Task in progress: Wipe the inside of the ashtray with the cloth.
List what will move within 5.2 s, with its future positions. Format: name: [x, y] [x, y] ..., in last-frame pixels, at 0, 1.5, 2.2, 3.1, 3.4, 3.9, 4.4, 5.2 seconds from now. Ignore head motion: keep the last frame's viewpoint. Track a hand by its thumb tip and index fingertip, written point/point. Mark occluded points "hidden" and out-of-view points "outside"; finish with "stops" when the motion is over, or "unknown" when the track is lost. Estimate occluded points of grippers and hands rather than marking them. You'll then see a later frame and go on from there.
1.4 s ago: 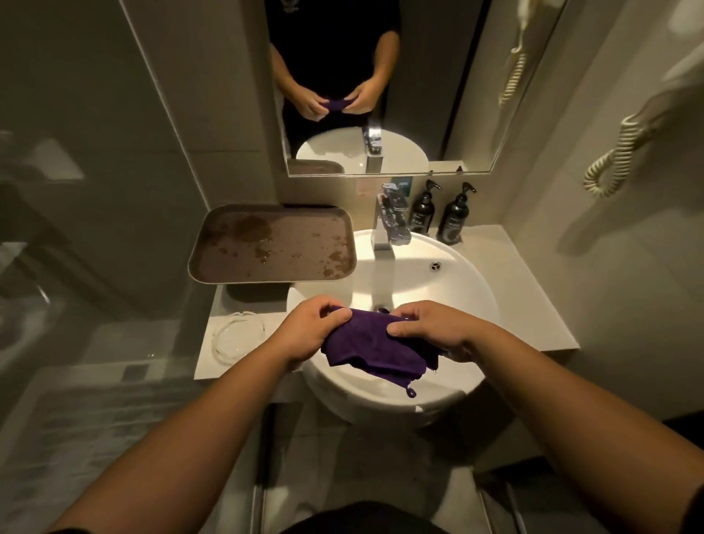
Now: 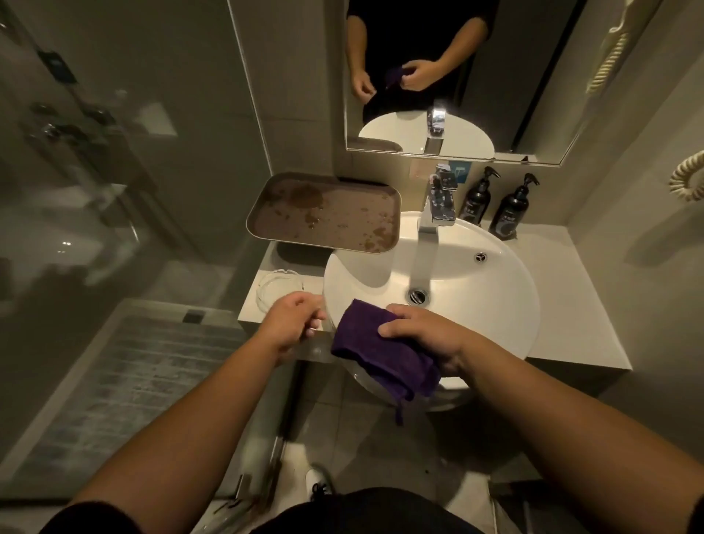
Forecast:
purple cloth: [383, 352] [342, 256] [383, 258] [380, 263] [394, 240] [393, 251] [405, 235] [402, 237]
clear glass ashtray: [279, 290] [317, 282] [358, 253] [355, 261] [378, 259] [370, 243] [384, 250] [389, 254]
left hand: [318, 299]/[324, 306] [290, 259]/[298, 275] [337, 247]/[347, 254] [327, 241]/[344, 255] [354, 225]/[360, 249] [343, 229]/[356, 244] [362, 218]/[372, 240] [367, 216]/[371, 242]
right hand: [377, 333]/[373, 330] [332, 226]/[335, 244] [389, 234]/[381, 214] [385, 237]/[373, 221] [383, 217]/[369, 203] [403, 226]/[396, 206] [396, 209]/[383, 192] [392, 215]/[379, 198]

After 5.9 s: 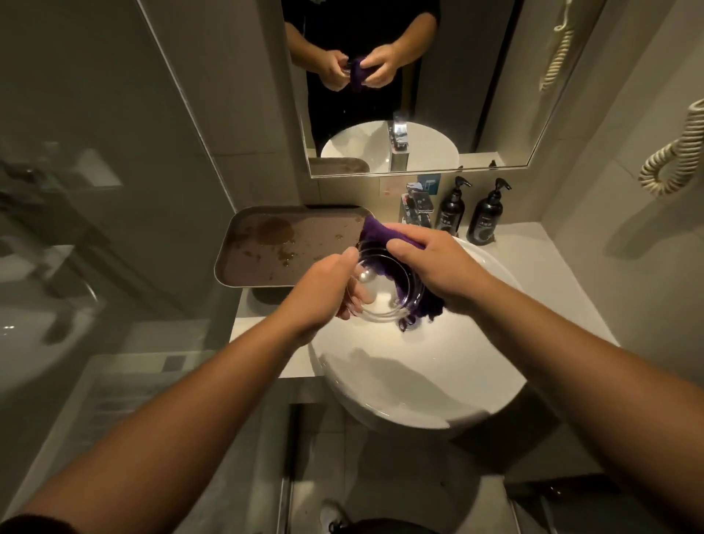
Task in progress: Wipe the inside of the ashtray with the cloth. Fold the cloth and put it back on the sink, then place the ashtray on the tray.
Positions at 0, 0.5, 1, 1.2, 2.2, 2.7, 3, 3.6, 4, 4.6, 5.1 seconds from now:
purple cloth: [398, 269] [393, 291] [408, 274] [403, 271] [353, 317] [293, 323] [282, 326] [292, 330] [300, 324] [403, 319] [503, 388]
clear glass ashtray: [385, 285] [372, 292] [397, 300] [393, 294] [310, 319] [258, 332] [256, 343] stops
left hand: [353, 248]/[367, 274] [338, 260]/[359, 285] [368, 259]/[379, 287] [357, 256]/[372, 284] [276, 296]/[293, 315] [228, 335]/[231, 346] [230, 354]/[227, 357] [231, 362]/[227, 353] [229, 318]/[233, 325] [393, 303]/[393, 315] [513, 343]/[519, 344]
right hand: [390, 243]/[373, 226] [398, 260]/[381, 248] [395, 253]/[375, 238] [394, 248]/[376, 230] [330, 304]/[327, 295] [274, 316]/[278, 307] [273, 329]/[275, 317] [274, 320]/[276, 309] [270, 312]/[265, 301] [411, 353]/[401, 303] [527, 387]/[504, 339]

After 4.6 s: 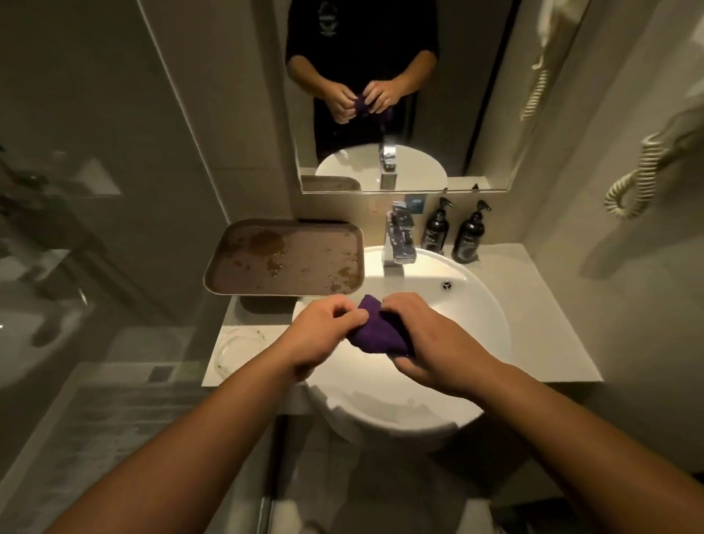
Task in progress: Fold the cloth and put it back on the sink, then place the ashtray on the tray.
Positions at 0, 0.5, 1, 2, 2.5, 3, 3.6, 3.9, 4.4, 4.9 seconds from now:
purple cloth: [380, 328] [470, 395] [445, 423] [399, 429] [397, 427] [385, 419] stops
clear glass ashtray: [240, 352] [240, 352] [240, 352] [240, 352] [240, 352] [240, 352] [240, 352] [237, 351] [226, 336] [235, 261]
left hand: [368, 310]/[367, 322] [472, 348]/[477, 349] [439, 390]/[445, 387] [387, 405]/[378, 381] [384, 446]/[382, 415] [279, 414]/[258, 378] [234, 375]/[209, 345] [242, 371]/[212, 340] [227, 359]/[196, 326] [236, 284]/[205, 248]
right hand: [382, 358]/[374, 310] [482, 389]/[464, 344] [457, 409]/[450, 395] [412, 409]/[417, 382] [412, 451]/[407, 414] [319, 403]/[318, 362] [244, 368]/[244, 328] [255, 369]/[239, 325] [239, 356]/[222, 310] [243, 286]/[239, 238]

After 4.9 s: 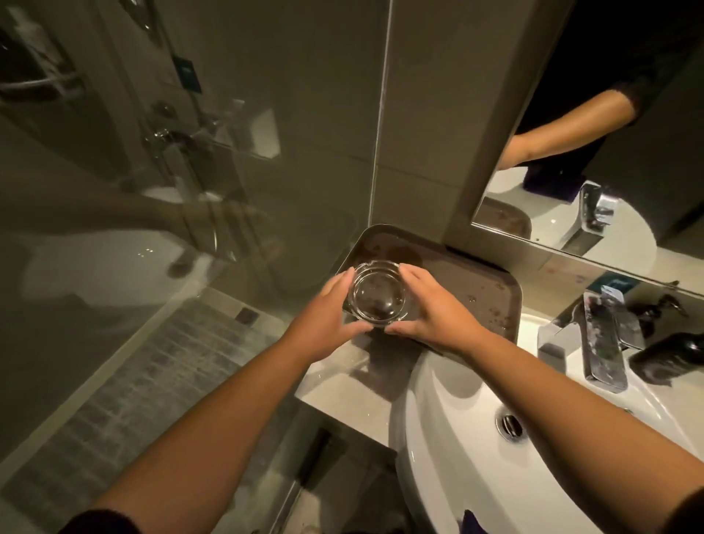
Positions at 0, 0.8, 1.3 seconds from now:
clear glass ashtray: [380, 293] [406, 255] [404, 257]
left hand: [373, 322]/[352, 265] [399, 273]/[385, 232] [395, 271]/[384, 233]
right hand: [381, 329]/[392, 265] [405, 277]/[417, 240] [404, 277]/[422, 236]

